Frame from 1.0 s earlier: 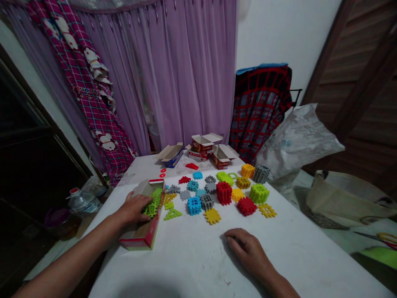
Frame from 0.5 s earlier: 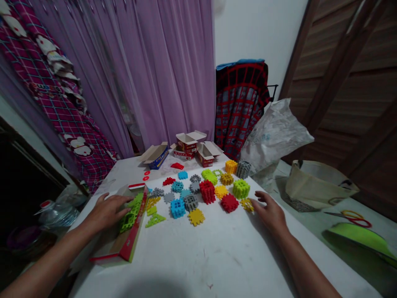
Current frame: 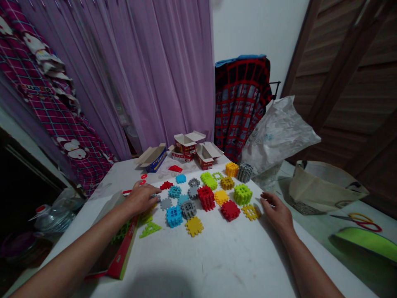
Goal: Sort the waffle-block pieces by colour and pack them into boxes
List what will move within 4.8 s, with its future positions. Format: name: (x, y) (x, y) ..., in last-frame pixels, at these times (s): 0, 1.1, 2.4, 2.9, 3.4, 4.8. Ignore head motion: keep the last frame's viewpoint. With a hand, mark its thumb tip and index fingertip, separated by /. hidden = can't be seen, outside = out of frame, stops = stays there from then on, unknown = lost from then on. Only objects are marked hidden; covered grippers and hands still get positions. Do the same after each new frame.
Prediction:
lime green solid waffle pieces: (206, 178) (207, 178) (117, 221) (106, 259) stops
lime green square frame piece: (218, 176) (218, 176) (218, 176) (218, 176) (218, 176) (199, 176)
left hand: (157, 198)/(161, 194) (201, 181)/(208, 177) (113, 236)/(119, 218) (101, 275)/(109, 249) (119, 218)/(122, 217) (194, 180)/(200, 174)

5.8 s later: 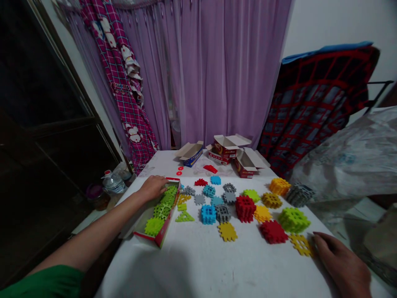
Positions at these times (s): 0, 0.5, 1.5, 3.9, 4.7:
lime green solid waffle pieces: (251, 195) (251, 195) (251, 195) (168, 194) hidden
left hand: (167, 190)/(170, 185) (241, 185)/(248, 181) (243, 199)/(252, 195) (159, 206)/(161, 200) (280, 216)/(313, 213)
right hand: (315, 235)/(314, 236) (316, 234)/(311, 233) (317, 231)/(309, 230) (315, 236)/(311, 234) (332, 234)/(321, 229)

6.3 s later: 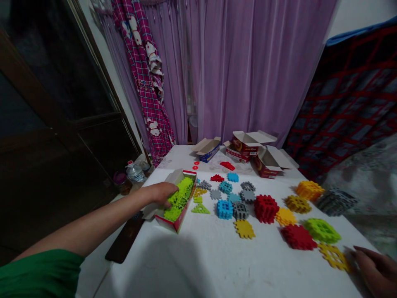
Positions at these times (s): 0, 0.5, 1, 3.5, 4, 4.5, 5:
lime green window waffle stack: (175, 200) (175, 208) (172, 213) stops
lime green window waffle stack: (322, 230) (322, 230) (322, 230) (188, 183) stops
left hand: (169, 210)/(177, 195) (166, 219)/(176, 205) (184, 197)/(187, 197) (184, 188)/(189, 179) stops

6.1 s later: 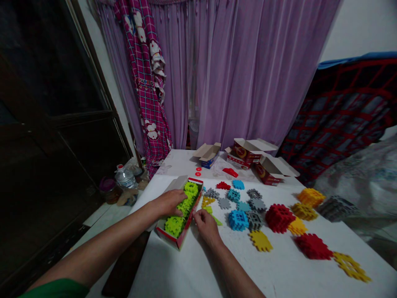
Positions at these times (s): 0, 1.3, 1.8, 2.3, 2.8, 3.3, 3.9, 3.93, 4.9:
lime green triangle piece: (209, 199) (209, 199) (212, 199) (217, 204) (192, 188) hidden hidden hidden hidden
small lime green waffle piece: (207, 209) (207, 209) (207, 209) (207, 209) (207, 209) (220, 226) (220, 225) (220, 225) (188, 196)
left hand: (181, 217)/(188, 200) (208, 219)/(208, 218) (210, 212)/(211, 212) (212, 206)/(215, 200) (186, 192)/(189, 192) (210, 230)/(212, 224) (210, 228)/(210, 221) (210, 228)/(210, 221) (181, 199)/(181, 200)
right hand: (194, 212)/(196, 220) (219, 233)/(218, 239) (227, 239)/(226, 245) (226, 239)/(225, 246) (225, 238)/(225, 246) (230, 236)/(229, 243) stops

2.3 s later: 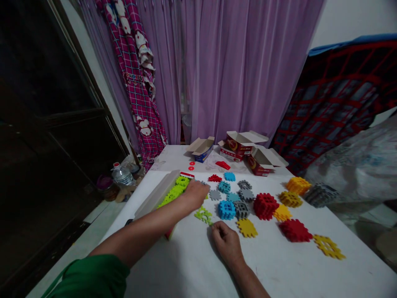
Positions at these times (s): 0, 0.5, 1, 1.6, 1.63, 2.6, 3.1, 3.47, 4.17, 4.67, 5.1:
lime green triangle piece: (206, 196) (182, 183) hidden hidden hidden hidden hidden hidden hidden hidden hidden
small lime green waffle piece: (200, 214) (200, 214) (206, 217) (206, 216) (206, 216) (173, 191) (167, 197) (172, 197) (182, 197) hidden hidden
lime green triangle piece: (206, 219) (206, 219) (206, 219) (206, 219) (206, 219) (206, 219) (206, 219) (206, 219) (206, 219) (206, 216) (170, 203)
left hand: (201, 198)/(205, 193) (177, 186)/(180, 186) (200, 221)/(202, 215) (200, 219)/(200, 213) (200, 219)/(201, 213) (170, 193)/(171, 194) (168, 196)/(168, 195) (166, 190)/(168, 192) (180, 199)/(184, 200) (201, 215)/(204, 216) (169, 203)/(168, 203)

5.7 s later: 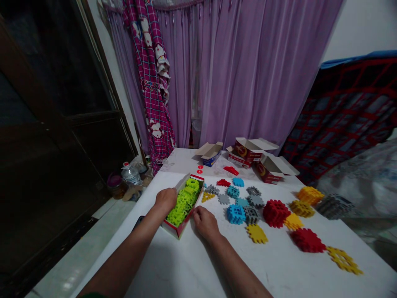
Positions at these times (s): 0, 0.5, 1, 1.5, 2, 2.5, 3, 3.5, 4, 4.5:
long red cardboard box: (183, 205) (184, 201) (179, 202) (191, 210) (188, 211) stops
left hand: (177, 193)/(175, 196) (187, 208)/(180, 195) (180, 204)/(176, 193) (181, 215)/(188, 198) (180, 216)/(189, 198) (180, 215)/(189, 200) (180, 215)/(187, 197) (179, 218)/(184, 202) (169, 211)/(165, 180) (170, 210)/(168, 179)
right hand: (196, 212)/(194, 215) (188, 210)/(187, 211) (200, 222)/(197, 222) (233, 217)/(229, 215) (224, 190)/(222, 194) (216, 190)/(218, 191) (220, 193)/(222, 191) (220, 197)/(220, 193) (223, 200)/(222, 198) (222, 206)/(218, 197)

